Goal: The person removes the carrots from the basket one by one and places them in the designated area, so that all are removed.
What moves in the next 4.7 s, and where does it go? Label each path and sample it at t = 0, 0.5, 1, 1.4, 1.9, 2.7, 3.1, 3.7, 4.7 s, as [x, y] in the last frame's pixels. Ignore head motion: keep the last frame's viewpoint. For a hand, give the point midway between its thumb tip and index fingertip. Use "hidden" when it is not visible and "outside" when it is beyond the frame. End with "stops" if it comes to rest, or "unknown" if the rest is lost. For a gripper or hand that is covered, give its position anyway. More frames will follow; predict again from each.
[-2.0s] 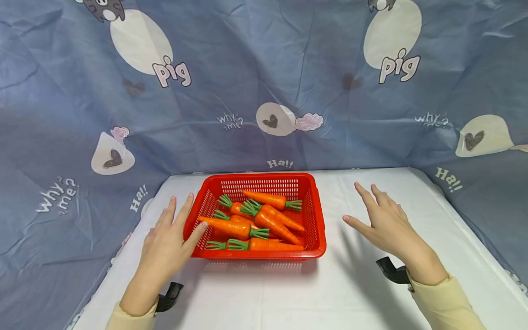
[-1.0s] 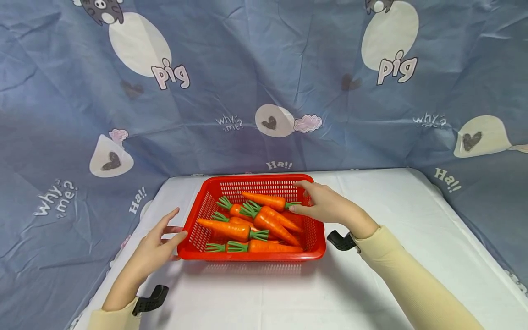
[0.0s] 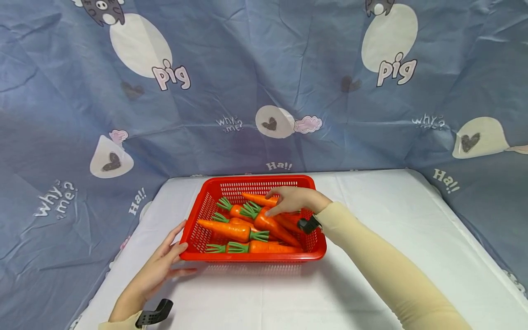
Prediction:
orange toy carrot with green top: [274, 229] [274, 229] [273, 229] [273, 229] [273, 228] [278, 219] [288, 208] [306, 196] [340, 198]
right hand: [260, 208] [258, 217] [258, 222] [257, 222] [256, 222] [262, 206] [272, 196] [291, 181] [331, 181]

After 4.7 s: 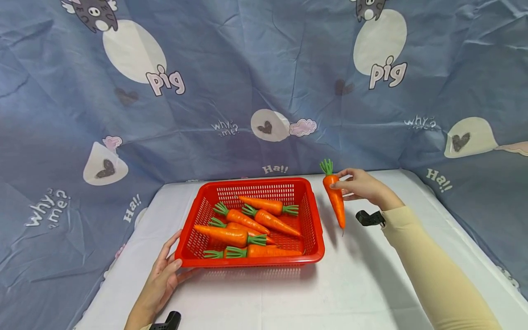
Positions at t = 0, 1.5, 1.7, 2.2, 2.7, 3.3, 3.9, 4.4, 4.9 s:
orange toy carrot with green top: [337, 199] [335, 220] [334, 221] [335, 221] [334, 221] [334, 222] [327, 218] stops
right hand: [327, 183] [329, 207] [328, 208] [329, 208] [327, 208] [327, 208] [328, 196] [318, 185] [301, 180]

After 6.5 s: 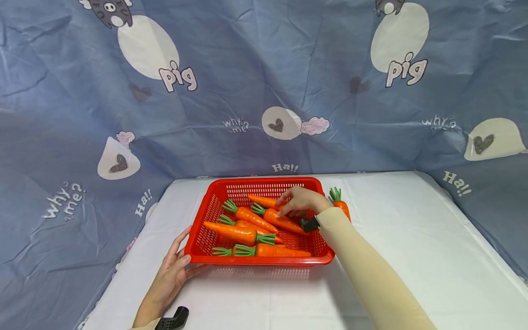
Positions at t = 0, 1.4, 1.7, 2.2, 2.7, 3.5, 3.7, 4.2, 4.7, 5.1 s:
orange toy carrot with green top: [285, 223] [285, 230] [285, 230] [284, 231] [285, 231] [285, 229] [284, 228] [285, 222] [287, 218] [290, 212]
right hand: [271, 211] [272, 224] [271, 224] [271, 225] [271, 227] [271, 226] [270, 223] [272, 216] [274, 209] [277, 204]

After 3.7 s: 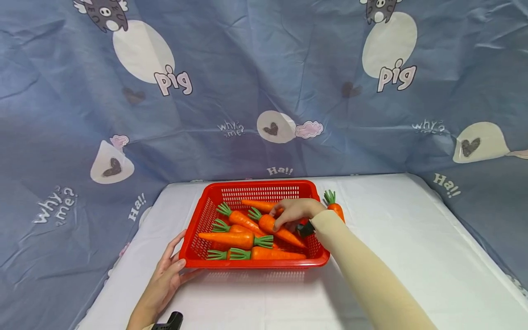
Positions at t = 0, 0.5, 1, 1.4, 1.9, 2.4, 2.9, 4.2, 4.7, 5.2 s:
orange toy carrot with green top: [280, 230] [280, 225] [283, 220] [285, 214] [294, 209] [302, 205] [317, 202] [341, 197] [347, 201] [353, 206]
right hand: [266, 226] [268, 219] [269, 212] [272, 207] [280, 200] [289, 196] [305, 192] [332, 187] [340, 191] [346, 196]

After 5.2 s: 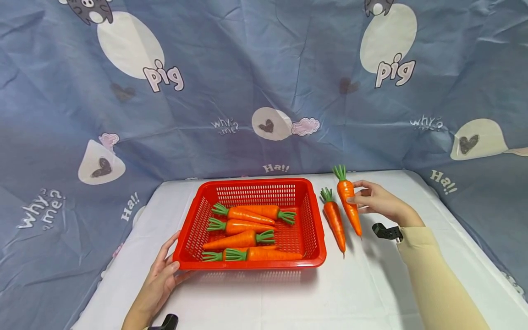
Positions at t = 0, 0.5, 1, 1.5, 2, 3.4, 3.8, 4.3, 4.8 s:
orange toy carrot with green top: [350, 204] [352, 212] [352, 218] [350, 221] [351, 226] [349, 227] [349, 228] [349, 228] [346, 236]
right hand: [343, 195] [345, 201] [345, 207] [344, 210] [343, 214] [345, 211] [345, 211] [346, 211] [348, 208]

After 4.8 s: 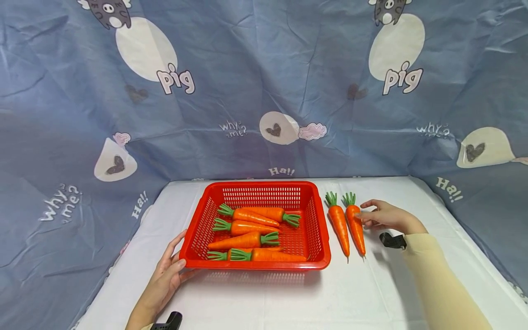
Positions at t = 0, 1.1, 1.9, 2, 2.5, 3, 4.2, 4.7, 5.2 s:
right hand: [353, 212] [347, 191] [318, 192] [314, 193] [297, 202] [279, 216] [257, 253] stops

